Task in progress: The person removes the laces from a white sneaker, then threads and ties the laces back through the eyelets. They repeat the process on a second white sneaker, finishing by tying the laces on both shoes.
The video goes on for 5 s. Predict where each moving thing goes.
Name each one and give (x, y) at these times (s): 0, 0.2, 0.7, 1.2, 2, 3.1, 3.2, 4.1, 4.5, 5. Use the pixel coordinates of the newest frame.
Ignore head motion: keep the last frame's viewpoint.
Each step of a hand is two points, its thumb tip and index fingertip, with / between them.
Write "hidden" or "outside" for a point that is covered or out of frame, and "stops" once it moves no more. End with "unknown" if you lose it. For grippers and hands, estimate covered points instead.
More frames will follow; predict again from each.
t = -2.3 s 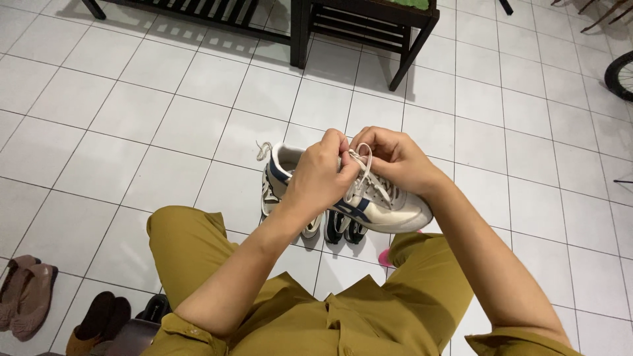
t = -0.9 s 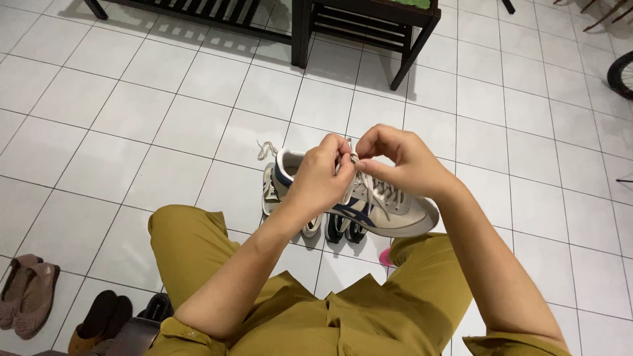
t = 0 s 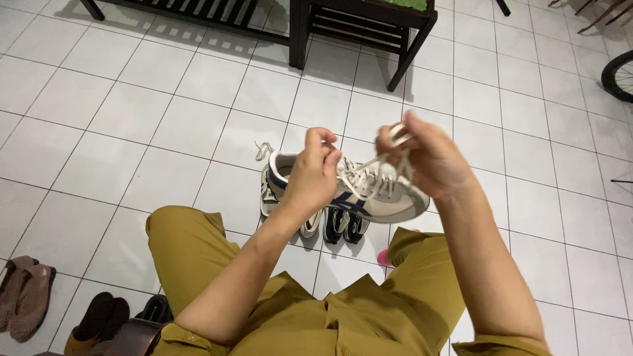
white sneaker with navy stripes: (350, 190) (343, 177) (337, 168) (356, 153) (341, 94) (317, 99) (319, 100) (317, 100) (327, 103) (313, 90)
white shoelace: (374, 172) (366, 168) (346, 158) (359, 142) (343, 132) (343, 126) (344, 127) (324, 115) (332, 118) (320, 112)
left hand: (337, 151)/(331, 139) (330, 146)/(321, 134) (332, 147)/(320, 143) (347, 156)/(345, 159) (298, 119)/(317, 108) (322, 133)/(316, 116) (330, 140)/(325, 116) (283, 137)/(312, 119) (261, 131)/(314, 103) (229, 126)/(295, 99)
right hand: (415, 114)/(400, 147) (412, 124)/(421, 142) (344, 165)/(351, 161) (370, 129)/(366, 135) (350, 202)/(357, 196) (393, 153)/(399, 142) (392, 160)/(402, 153) (393, 217)/(384, 193) (330, 241)/(347, 233) (551, 228)/(507, 236)

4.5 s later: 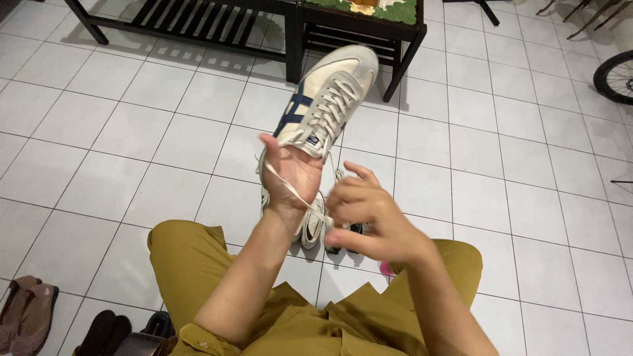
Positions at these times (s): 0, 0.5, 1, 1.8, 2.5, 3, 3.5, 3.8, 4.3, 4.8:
white sneaker with navy stripes: (320, 111) (307, 100) (338, 111) (336, 108) (334, 112) (320, 86) (327, 88) (336, 92) (336, 95) (344, 103)
white shoelace: (325, 125) (314, 119) (348, 121) (339, 124) (342, 131) (312, 111) (319, 113) (327, 117) (328, 119) (341, 124)
left hand: (258, 138)/(309, 112) (227, 135)/(290, 108) (325, 162)/(333, 145) (313, 142)/(318, 127) (313, 139)/(313, 121) (287, 124)/(299, 109) (296, 142)/(302, 123) (302, 141)/(314, 128) (299, 140)/(307, 132) (317, 147)/(331, 139)
right hand: (326, 241)/(343, 233) (534, 222)/(495, 231) (335, 149)/(341, 145) (345, 159)/(347, 169) (365, 157)/(364, 185) (300, 241)/(293, 194) (334, 167)/(346, 138) (335, 165)/(351, 144) (346, 167)/(353, 166) (346, 162)/(355, 157)

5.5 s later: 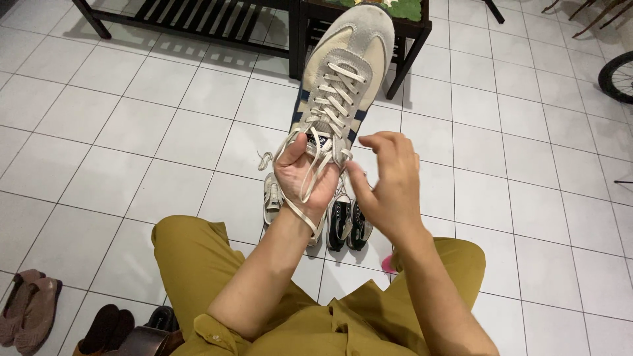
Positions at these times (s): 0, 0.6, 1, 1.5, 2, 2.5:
left hand: (299, 134)/(318, 118) (309, 135)/(324, 125) (307, 144)/(321, 152) (303, 140)/(320, 129) (302, 139)/(320, 138) (305, 141)/(317, 135)
right hand: (354, 162)/(361, 147) (358, 162)/(369, 155) (306, 191)/(309, 181) (312, 206)/(325, 211) (300, 246)/(300, 224) (340, 186)/(327, 172)

